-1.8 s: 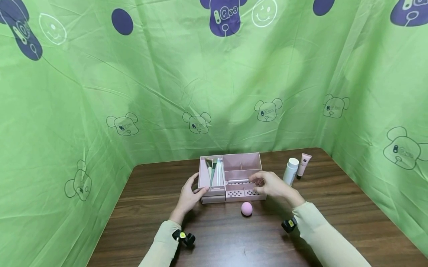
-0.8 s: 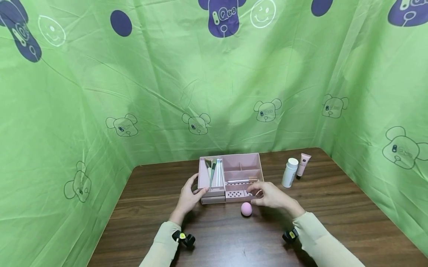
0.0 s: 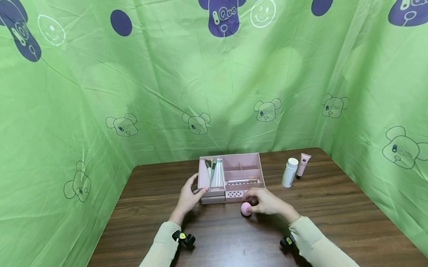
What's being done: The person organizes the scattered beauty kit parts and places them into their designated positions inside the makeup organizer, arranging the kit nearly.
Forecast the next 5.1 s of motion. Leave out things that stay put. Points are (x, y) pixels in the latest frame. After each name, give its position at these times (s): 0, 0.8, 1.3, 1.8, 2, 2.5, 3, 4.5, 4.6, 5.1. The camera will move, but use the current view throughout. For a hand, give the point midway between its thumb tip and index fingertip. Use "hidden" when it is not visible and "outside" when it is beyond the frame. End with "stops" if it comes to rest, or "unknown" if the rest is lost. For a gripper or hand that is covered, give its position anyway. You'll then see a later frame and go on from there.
pink makeup sponge: (246, 209) (245, 209) (245, 208) (243, 204) (242, 201) (238, 195) (237, 192) stops
right hand: (244, 207) (242, 211) (242, 209) (239, 206) (238, 202) (234, 195) (233, 193) stops

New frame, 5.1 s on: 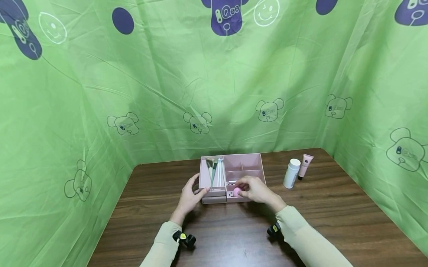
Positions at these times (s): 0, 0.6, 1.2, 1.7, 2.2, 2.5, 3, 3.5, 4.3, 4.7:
right hand: (236, 191) (243, 184) (254, 174) (265, 166) (282, 154) (293, 149) (305, 146) (311, 145) (312, 151) (311, 154)

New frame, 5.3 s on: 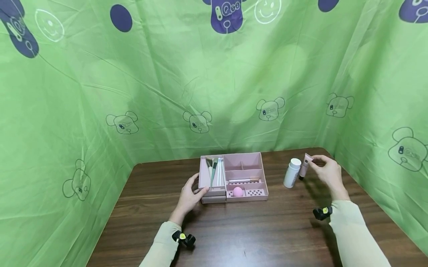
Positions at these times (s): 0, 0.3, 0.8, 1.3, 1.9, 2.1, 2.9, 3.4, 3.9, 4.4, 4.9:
pink cosmetic tube: (305, 166) (305, 166) (304, 165) (306, 162) (303, 156) (301, 154) (282, 151) (269, 149) (256, 150) (245, 154) (240, 156)
right hand: (313, 160) (312, 160) (310, 159) (311, 156) (308, 150) (305, 149) (285, 144) (270, 144) (257, 145) (246, 148) (240, 150)

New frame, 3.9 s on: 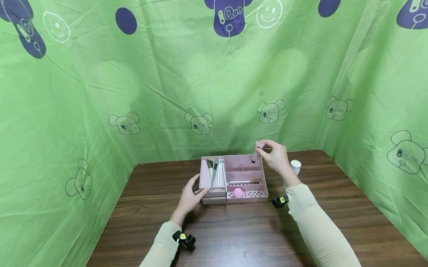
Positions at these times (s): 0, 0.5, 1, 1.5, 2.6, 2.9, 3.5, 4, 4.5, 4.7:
pink cosmetic tube: (257, 151) (246, 154) (241, 157) (241, 158) (240, 163) stops
right hand: (257, 146) (246, 149) (241, 152) (241, 154) (239, 160) (239, 161) (239, 162) (241, 163) (248, 161) (251, 159)

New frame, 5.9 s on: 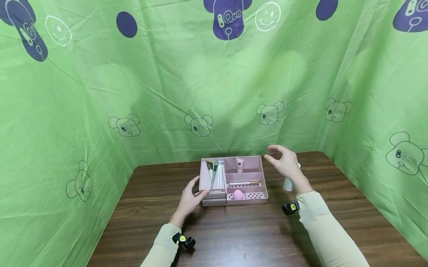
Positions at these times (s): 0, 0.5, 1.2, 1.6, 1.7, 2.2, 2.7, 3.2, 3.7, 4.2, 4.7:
pale bottle with white cap: (289, 182) (289, 182) (289, 182) (289, 182) (289, 182) (289, 182) (289, 182) (292, 175) (292, 175) (291, 174) (290, 171)
right hand: (267, 152) (277, 152) (288, 157) (290, 157) (291, 157) (294, 157) (295, 161) (295, 163) (294, 165) (294, 166) (293, 162)

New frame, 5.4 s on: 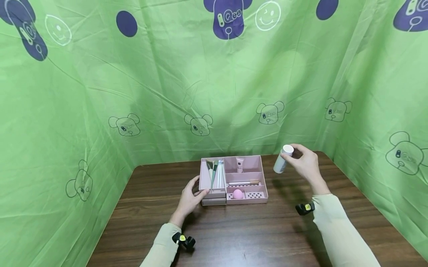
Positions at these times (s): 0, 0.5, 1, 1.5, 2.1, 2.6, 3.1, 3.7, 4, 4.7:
pale bottle with white cap: (283, 159) (273, 154) (265, 154) (261, 155) (260, 159) (259, 159) (258, 158) (257, 161) (256, 163) hidden
right hand: (286, 151) (276, 146) (266, 146) (262, 148) (260, 152) (260, 151) (259, 150) (258, 154) (256, 156) unknown

